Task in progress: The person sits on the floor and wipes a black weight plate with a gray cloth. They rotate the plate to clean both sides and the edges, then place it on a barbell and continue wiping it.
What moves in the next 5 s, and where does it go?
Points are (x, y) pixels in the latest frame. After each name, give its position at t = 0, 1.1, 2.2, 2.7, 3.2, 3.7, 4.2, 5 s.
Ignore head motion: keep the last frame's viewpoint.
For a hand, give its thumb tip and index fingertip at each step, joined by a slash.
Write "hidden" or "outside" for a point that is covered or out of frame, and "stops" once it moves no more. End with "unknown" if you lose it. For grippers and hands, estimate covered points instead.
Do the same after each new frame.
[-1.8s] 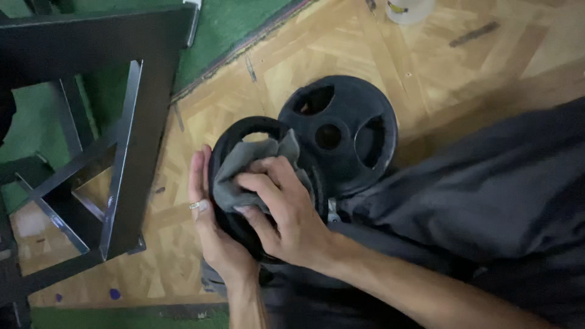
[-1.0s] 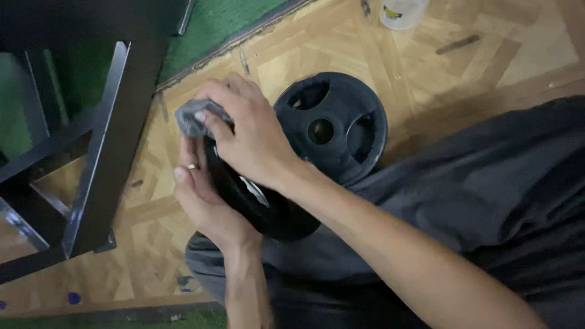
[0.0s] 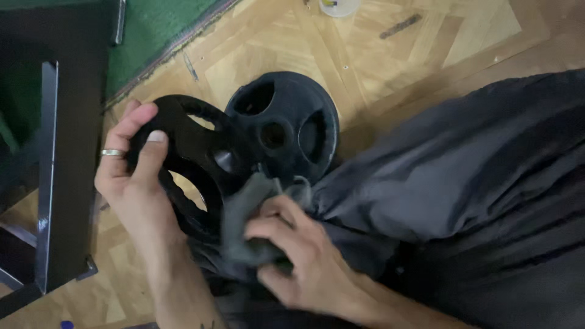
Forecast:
black weight plate: (206, 164) (198, 174) (210, 174) (239, 157) (232, 88) (204, 123) (175, 155) (154, 149)
gray cloth: (251, 219) (204, 144) (250, 117) (258, 82) outside (321, 40) (299, 41) (211, 96)
left hand: (162, 140)/(150, 114) (173, 137)/(162, 108) (179, 216)/(148, 181) (221, 233)/(189, 197) (182, 153)/(176, 93) (224, 131)/(188, 128) (188, 153)/(161, 160) (129, 146)/(142, 143)
right hand: (265, 260)/(246, 233) (210, 170)/(210, 126) (245, 95)/(250, 108) (296, 62)/(273, 67) outside (338, 28)/(318, 37) (321, 24)/(317, 27) (224, 115)/(225, 86)

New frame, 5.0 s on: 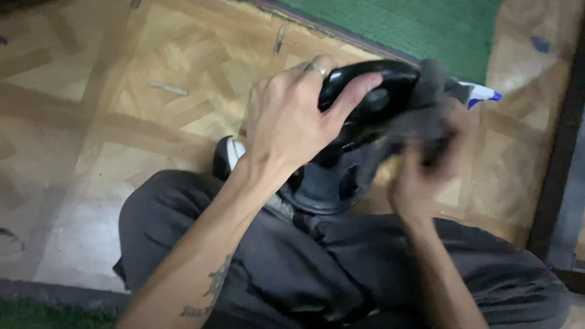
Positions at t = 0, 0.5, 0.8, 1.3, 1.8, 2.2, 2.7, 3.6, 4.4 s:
black weight plate: (366, 105) (390, 95) (415, 122) (414, 128) (415, 125) (405, 110) (418, 121) (415, 116) (403, 116)
gray cloth: (422, 114) (385, 175) (380, 184) (369, 200) (357, 216) (375, 195) (381, 211) (393, 237) (424, 207)
left hand: (375, 89)/(327, 82) (405, 120)/(379, 80) (432, 154)/(406, 110) (428, 154)/(399, 116) (429, 148)/(398, 110) (423, 131)/(386, 95) (433, 145)/(399, 107) (430, 137)/(392, 109) (420, 136)/(386, 104)
right hand: (423, 135)/(443, 121) (401, 171)/(414, 160) (355, 194)/(361, 205) (367, 171)/(370, 155) (385, 182)/(381, 178) (346, 189)/(374, 175) (413, 144)/(396, 127) (412, 244)/(420, 204) (458, 208)/(451, 198)

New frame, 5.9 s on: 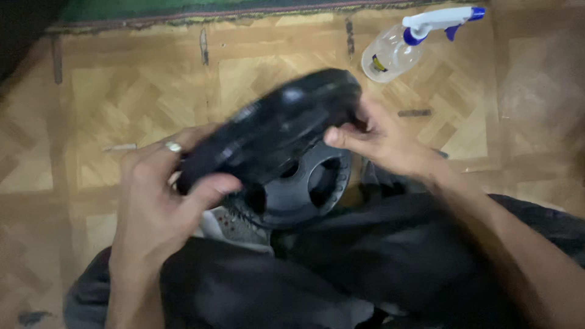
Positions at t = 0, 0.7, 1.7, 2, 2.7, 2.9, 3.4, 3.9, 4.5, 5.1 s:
black weight plate: (271, 131) (292, 153) (290, 161) (289, 158) (290, 156) (290, 155) (290, 154) stops
left hand: (232, 180)/(219, 155) (226, 131)/(227, 159) (238, 145)/(223, 155) (238, 142)/(226, 150) (240, 139)/(227, 155) (240, 138)/(223, 162) (240, 139)/(231, 153) (234, 123)/(217, 112) (241, 124)/(233, 122) (225, 119)/(215, 115)
right hand: (328, 141)/(321, 112) (333, 138)/(330, 129) (324, 147)/(330, 142) (324, 144)/(335, 145) (325, 144)/(337, 146) (324, 143)/(334, 142) (324, 144)/(339, 142) (357, 97)/(370, 100) (323, 131)/(328, 111) (330, 142)/(336, 114)

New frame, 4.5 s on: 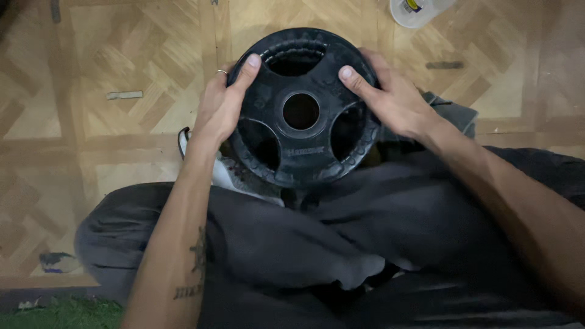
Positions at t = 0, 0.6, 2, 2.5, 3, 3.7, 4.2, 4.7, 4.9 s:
black weight plate: (302, 108) (302, 101) (319, 108) stops
gray cloth: (443, 117) (443, 117) (443, 117) (443, 117) (443, 117) (394, 118) outside (333, 138) outside
black weight plate: hidden hidden hidden hidden (324, 145) (284, 99) (284, 98) (302, 110) (311, 116)
left hand: (255, 62)/(245, 68) (238, 57)/(227, 56) unknown
right hand: (346, 72)/(350, 57) (354, 83)/(361, 56) unknown

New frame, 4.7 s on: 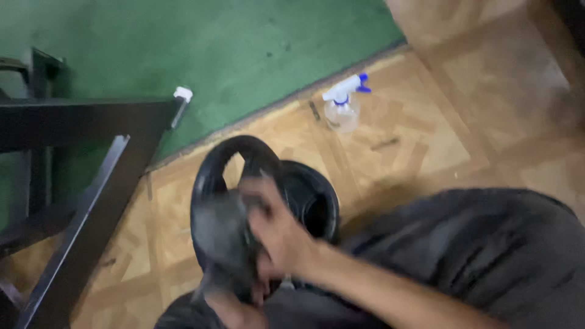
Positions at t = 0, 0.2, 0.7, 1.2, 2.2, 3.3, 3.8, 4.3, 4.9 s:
gray cloth: (224, 238) (230, 134) (280, 193) (284, 158) (292, 268) (267, 133) (288, 165) (290, 155) (270, 154)
black weight plate: (247, 222) (248, 224) (247, 218) (256, 215) (277, 215) (272, 224) (297, 239) (254, 241) (326, 160)
right hand: (249, 233)/(250, 216) (257, 162)/(255, 139) (302, 205)/(292, 187) (284, 182)/(293, 148) (305, 293)/(297, 275) (287, 127)/(276, 134) (304, 152)/(299, 147) (315, 142)/(318, 156) (294, 239)/(257, 211)

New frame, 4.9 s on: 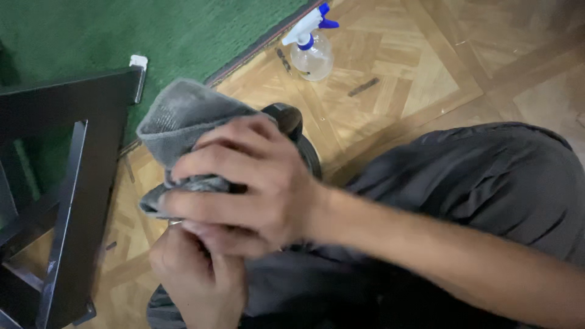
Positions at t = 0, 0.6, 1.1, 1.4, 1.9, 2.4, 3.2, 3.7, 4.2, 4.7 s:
gray cloth: (187, 133) (275, 124) (248, 103) (152, 157) (190, 121) (261, 128) (186, 160) (209, 179) (207, 153) (234, 88)
black weight plate: (274, 123) (233, 195) (215, 209) (213, 207) (209, 202) (214, 184) (195, 184) (224, 174) (207, 181) (207, 183)
left hand: (206, 222)/(209, 247) (205, 236)/(188, 224) (238, 153)/(236, 157) unknown
right hand: (203, 242)/(172, 207) (276, 113)/(271, 132) (240, 87)/(256, 116) (173, 185)/(171, 179) (211, 125)/(214, 125) (265, 98)/(265, 114) (198, 204)/(194, 189) (214, 221)/(219, 215) (229, 180)/(212, 167) (297, 70)/(295, 92)

